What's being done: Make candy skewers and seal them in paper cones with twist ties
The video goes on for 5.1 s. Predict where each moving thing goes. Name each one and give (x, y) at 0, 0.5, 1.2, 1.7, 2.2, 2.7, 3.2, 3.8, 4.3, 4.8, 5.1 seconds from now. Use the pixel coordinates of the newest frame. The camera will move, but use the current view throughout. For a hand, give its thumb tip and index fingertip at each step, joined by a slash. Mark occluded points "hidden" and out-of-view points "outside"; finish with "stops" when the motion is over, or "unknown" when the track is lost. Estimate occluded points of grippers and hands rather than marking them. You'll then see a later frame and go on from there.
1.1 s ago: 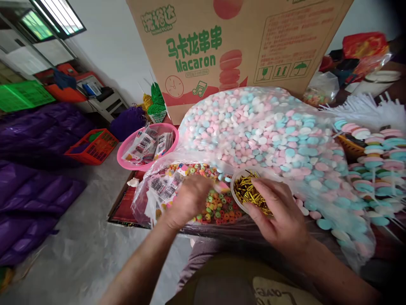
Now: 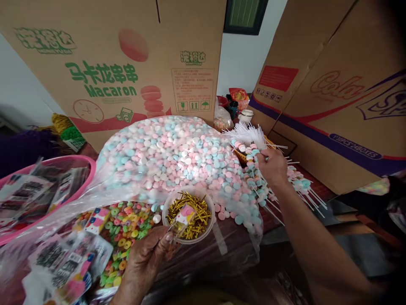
clear printed candy wrapper: (183, 217) (160, 225) (160, 254) (164, 249) (162, 245) (165, 244) (165, 260) (169, 261) (167, 257) (165, 253) (166, 250)
pastel marshmallow candy skewer: (253, 158) (235, 182) (196, 233) (191, 232) (192, 229) (192, 234) (188, 241) (183, 252) (188, 257) (185, 246) (182, 244)
left hand: (170, 237)/(175, 235) (140, 249)/(149, 239) (147, 260)/(153, 249) (148, 256)/(152, 250) (148, 253)/(151, 246) (149, 247)/(155, 250) (176, 282)/(180, 247) (172, 253)/(169, 246) (198, 266)/(191, 244) (151, 263)/(152, 265) (165, 259)/(158, 253)

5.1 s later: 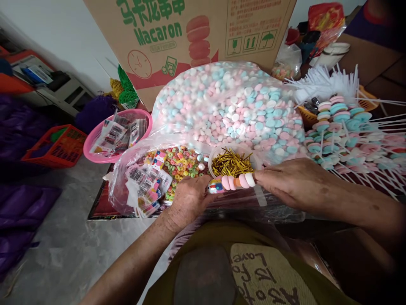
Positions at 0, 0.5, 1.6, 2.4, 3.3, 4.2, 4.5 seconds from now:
clear printed candy wrapper: (214, 186) (219, 198) (210, 227) (223, 197) hidden (214, 196) (218, 194)
pastel marshmallow candy skewer: (232, 183) (238, 191) (235, 199) (238, 196) (228, 198) (223, 196) (221, 193)
left hand: (214, 192)/(208, 187) (234, 215)/(229, 206) (247, 237)/(231, 222) (218, 197)/(216, 193) (231, 212)/(232, 173) (224, 204)/(213, 194) (222, 197)/(214, 191)
right hand: (267, 181)/(269, 188) (273, 176)/(265, 180) (264, 186)/(249, 180) (268, 203)/(267, 206) (249, 193)/(242, 196) (245, 202)/(238, 192) (236, 197)/(229, 191)

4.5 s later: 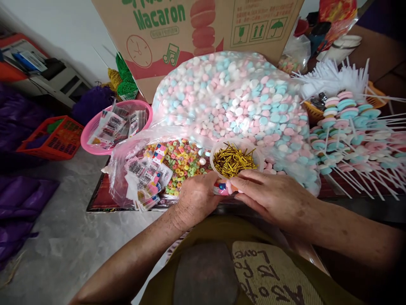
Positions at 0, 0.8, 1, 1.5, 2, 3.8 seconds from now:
clear printed candy wrapper: (220, 188) (217, 191) (217, 198) (223, 193) (223, 187) (232, 189)
pastel marshmallow candy skewer: (225, 187) (221, 191) (220, 198) (224, 193) (228, 186) (232, 189)
left hand: (224, 191)/(216, 185) (231, 207)/(222, 194) (233, 217)/(226, 201) (238, 210)/(232, 195) (244, 205)/(233, 195) unknown
right hand: (240, 191)/(232, 185) (249, 197)/(231, 193) (244, 200)/(229, 198) (238, 199)/(237, 203) (258, 180)/(258, 189) (245, 178)/(247, 186)

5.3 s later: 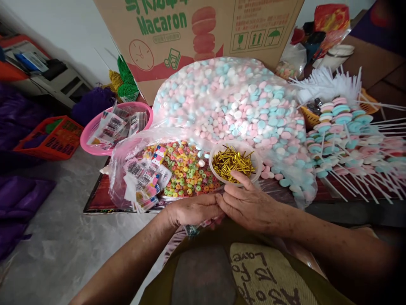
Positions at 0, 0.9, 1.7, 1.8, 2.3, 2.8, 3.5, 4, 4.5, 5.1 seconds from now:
clear printed candy wrapper: (198, 226) (204, 205) (206, 195) (206, 193) (198, 193) (197, 189) (194, 183) (195, 193) (201, 198) (198, 201)
pastel marshmallow candy skewer: (199, 225) (205, 203) (207, 192) (207, 191) (198, 193) (197, 189) (194, 183) (195, 193) (201, 197) (199, 199)
gold twist tie: hidden hidden (213, 173) (214, 175) (206, 172) (202, 167) (197, 161) (197, 161) (204, 166) (204, 168)
left hand: (230, 206)/(219, 220) (216, 182)/(215, 190) (211, 177)/(210, 193) (211, 178)/(210, 192) (204, 174)/(198, 167) unknown
right hand: (228, 209)/(219, 204) (246, 164)/(247, 171) (217, 179)/(216, 152) (216, 179)/(214, 159) (208, 174)/(213, 185) (179, 193)/(179, 195) (201, 155)/(202, 164) (207, 164)/(198, 165) (210, 167)/(208, 175) (211, 173)/(208, 177)

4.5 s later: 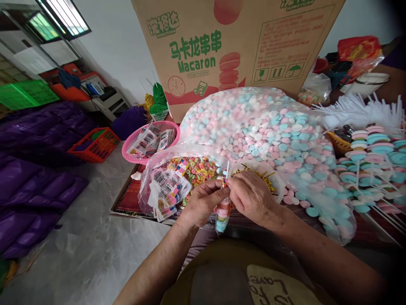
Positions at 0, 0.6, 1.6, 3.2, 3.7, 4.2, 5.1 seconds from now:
clear printed candy wrapper: (223, 213) (219, 216) hidden (226, 172) outside hidden hidden
pastel marshmallow candy skewer: (223, 213) (220, 214) (243, 194) (226, 172) outside hidden hidden
gold twist tie: (226, 184) (225, 186) hidden (218, 192) hidden hidden hidden
left hand: (229, 189)/(227, 196) (231, 188)/(228, 185) (226, 196)/(229, 185) (217, 195)/(222, 192) (255, 236)/(248, 206) (195, 211)/(195, 210) (183, 172)/(177, 162)
right hand: (232, 185)/(229, 193) (231, 191)/(228, 195) (236, 188)/(242, 200) (218, 197)/(226, 209) (330, 241)/(315, 249) unknown

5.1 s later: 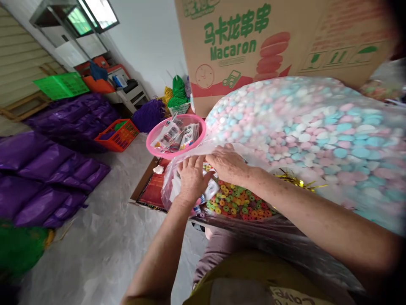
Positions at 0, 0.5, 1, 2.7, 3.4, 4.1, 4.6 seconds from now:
clear printed candy wrapper: (207, 169) (268, 176) (301, 202) (294, 193) (280, 187) (284, 195) (288, 215)
pastel marshmallow candy skewer: hidden hidden outside hidden (328, 185) (346, 196) (352, 224)
left hand: (210, 171)/(204, 159) (261, 180)/(253, 175) (309, 203)/(293, 192) (283, 205)/(278, 217) (259, 194)/(262, 195) (260, 198)/(264, 201) (269, 209)/(272, 215)
right hand: (214, 165)/(208, 163) (275, 171)/(275, 178) outside unknown

